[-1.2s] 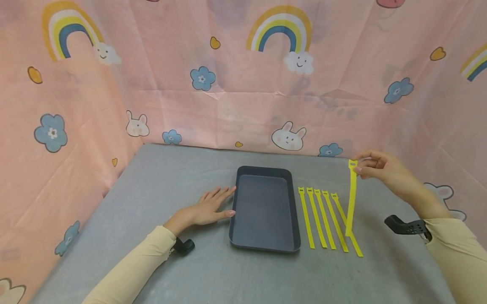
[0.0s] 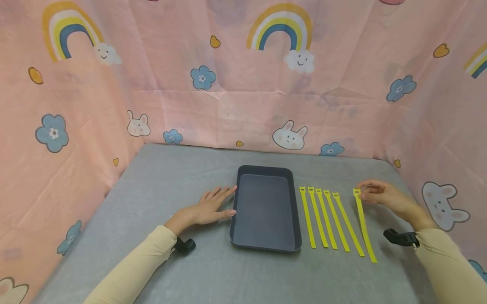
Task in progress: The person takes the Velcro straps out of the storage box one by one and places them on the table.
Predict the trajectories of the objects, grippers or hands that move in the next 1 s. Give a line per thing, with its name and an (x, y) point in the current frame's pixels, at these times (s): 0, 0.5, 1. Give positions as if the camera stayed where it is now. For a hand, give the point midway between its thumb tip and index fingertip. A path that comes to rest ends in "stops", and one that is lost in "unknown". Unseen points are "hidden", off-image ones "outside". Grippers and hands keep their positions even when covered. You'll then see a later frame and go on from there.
right hand: (363, 191) (355, 192) (350, 192)

